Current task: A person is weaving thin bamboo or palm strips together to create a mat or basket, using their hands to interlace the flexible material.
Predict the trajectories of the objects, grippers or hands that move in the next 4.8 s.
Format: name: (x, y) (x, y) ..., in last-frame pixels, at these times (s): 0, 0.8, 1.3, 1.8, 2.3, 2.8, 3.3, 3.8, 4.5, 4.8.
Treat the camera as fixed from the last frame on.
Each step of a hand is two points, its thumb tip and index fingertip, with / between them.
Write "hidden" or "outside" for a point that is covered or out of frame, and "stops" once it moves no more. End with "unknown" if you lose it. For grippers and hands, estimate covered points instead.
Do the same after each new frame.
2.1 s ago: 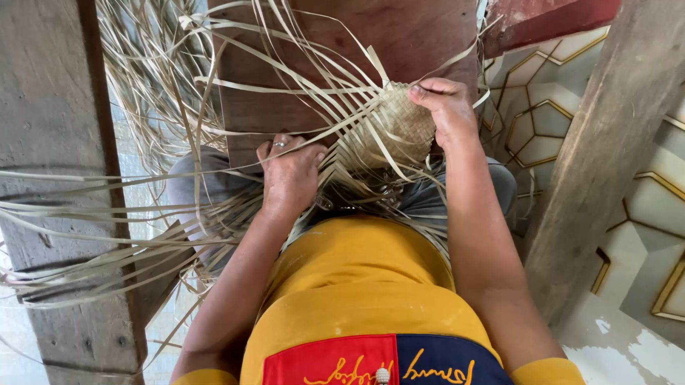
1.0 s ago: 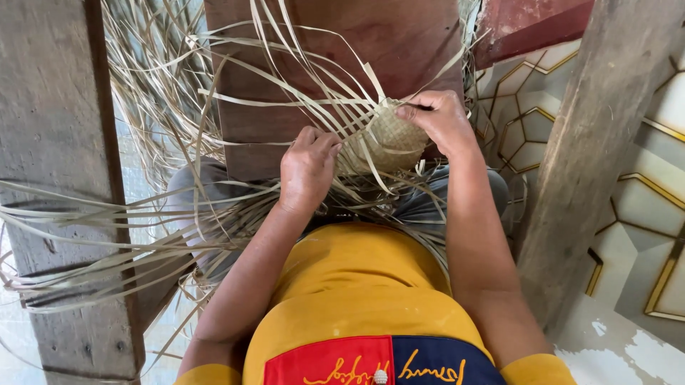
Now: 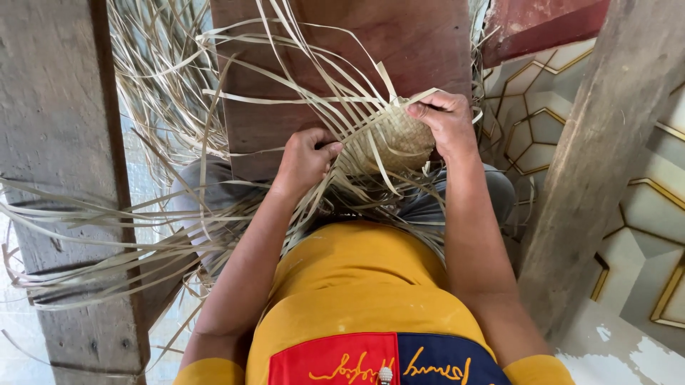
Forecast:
left hand: (336, 145)/(337, 142) (345, 145)/(345, 140) (342, 150)/(346, 148) (346, 151)/(350, 148) (343, 153)/(349, 147) (348, 159)/(348, 149) (351, 153)/(349, 152) (348, 149)/(349, 145) (350, 145)/(352, 147) (356, 151)/(357, 151)
right hand: (402, 108)/(407, 108) (361, 142)/(356, 140) (328, 143)/(335, 141) (358, 178)/(363, 182) (391, 187)/(397, 180) (362, 169)/(360, 170) (340, 146)/(347, 153) (342, 143)/(344, 143) (366, 166)/(388, 161) (373, 158)/(386, 172)

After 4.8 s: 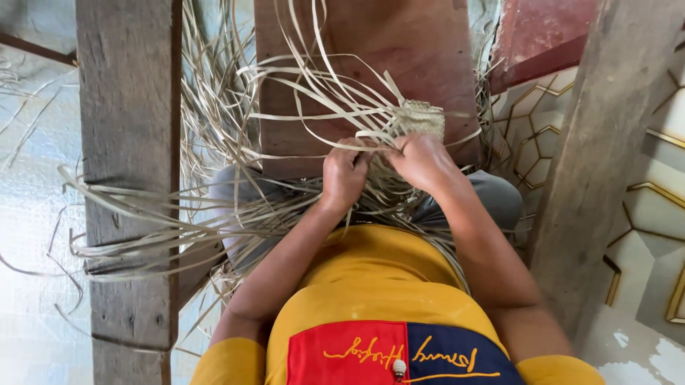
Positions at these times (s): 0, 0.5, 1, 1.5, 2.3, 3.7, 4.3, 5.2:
left hand: (372, 150)/(372, 149) (373, 146)/(369, 143) (373, 137)/(361, 159) (370, 139)/(371, 146) (379, 152)/(379, 147) (387, 143)/(387, 147) (385, 143)/(389, 149) (382, 139)/(378, 139)
right hand: (387, 155)/(398, 169) (384, 165)/(382, 162) (372, 127)/(377, 106) (390, 159)/(400, 164) (387, 161)/(400, 161) (393, 170)/(398, 174) (388, 144)/(403, 150) (400, 145)/(404, 147)

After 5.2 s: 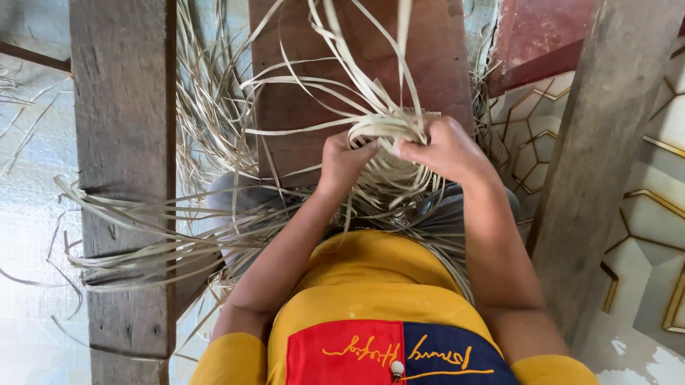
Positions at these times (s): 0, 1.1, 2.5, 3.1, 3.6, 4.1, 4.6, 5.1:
partly woven palm-strip basket with loose ends: (398, 152) (399, 152) (405, 158) (401, 152) (398, 149) (415, 137) (409, 148) (401, 146)
left hand: (378, 147)/(374, 146) (402, 153)/(393, 149) (387, 151)/(383, 136) (391, 140)/(385, 139) (394, 122)/(387, 119) (406, 113)/(396, 125) (338, 2)/(332, 11) outside
right hand: (395, 154)/(399, 156) (378, 133)/(385, 124) (409, 136)/(410, 152) (394, 133)/(413, 125) (408, 131)/(407, 124) (411, 177)/(421, 186) (424, 188)/(418, 181) (474, 175)/(472, 170)

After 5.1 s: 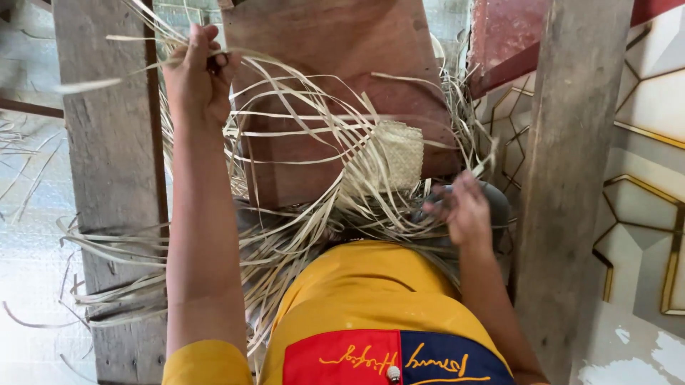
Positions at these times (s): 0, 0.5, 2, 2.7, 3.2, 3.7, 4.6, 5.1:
partly woven palm-strip basket with loose ends: (385, 157) (380, 157) (382, 163) (382, 162) (379, 166) (380, 162) (375, 166) (375, 168)
left hand: (197, 29)/(216, 33) (188, 59)/(196, 70) (275, 245)/(282, 240) (288, 168)/(292, 169) (309, 168)/(322, 154) (355, 141)/(354, 124) (345, 151)/(353, 137) (343, 140)/(357, 130)
right hand: (458, 179)/(455, 174) (479, 117)/(488, 108) (382, 128)/(382, 122) (357, 130)/(356, 132) (359, 141)/(368, 144) (362, 143)/(361, 138) (368, 141)/(364, 137) (368, 136)/(369, 137)

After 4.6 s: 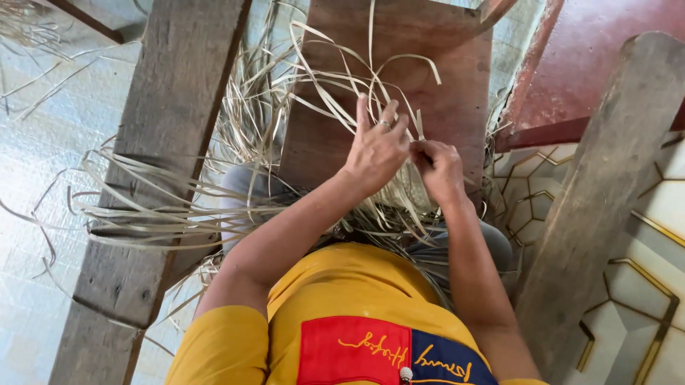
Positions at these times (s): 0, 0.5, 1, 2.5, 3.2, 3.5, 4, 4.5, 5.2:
partly woven palm-strip basket with loose ends: (402, 178) (403, 179) (404, 184) (413, 180) (418, 185) stops
left hand: (390, 151)/(402, 142) (396, 140)/(414, 134) (324, 77)/(339, 73) (330, 156)/(345, 140) (377, 185)/(377, 177) (367, 182)/(368, 176) (379, 173)/(377, 170) (376, 172)/(381, 170) (383, 172)/(387, 170)
right hand: (410, 150)/(408, 146) (413, 145)/(415, 146) (418, 152)/(417, 147) (441, 133)/(440, 120) (431, 157)/(436, 154) stops

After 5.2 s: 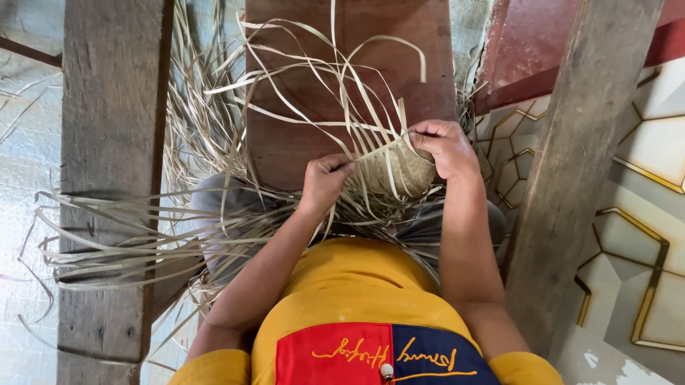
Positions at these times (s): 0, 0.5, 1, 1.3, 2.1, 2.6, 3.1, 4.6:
partly woven palm-strip basket with loose ends: (393, 171) (388, 165) (391, 167) (392, 162) (383, 179) (375, 166) (363, 153) (373, 166)
left hand: (351, 162)/(356, 159) (353, 161)/(358, 158) (358, 160)/(361, 158) (357, 161)/(358, 176) (356, 179)/(359, 176) (341, 160)/(344, 153) (340, 156)/(340, 146) (349, 161)/(348, 163)
right hand: (402, 136)/(405, 133) (401, 121)/(403, 108) (326, 133)/(337, 133) (334, 161)/(335, 164) (317, 1)/(321, 21) (337, 146)/(347, 153) (343, 177)/(352, 180) (339, 152)/(344, 142)

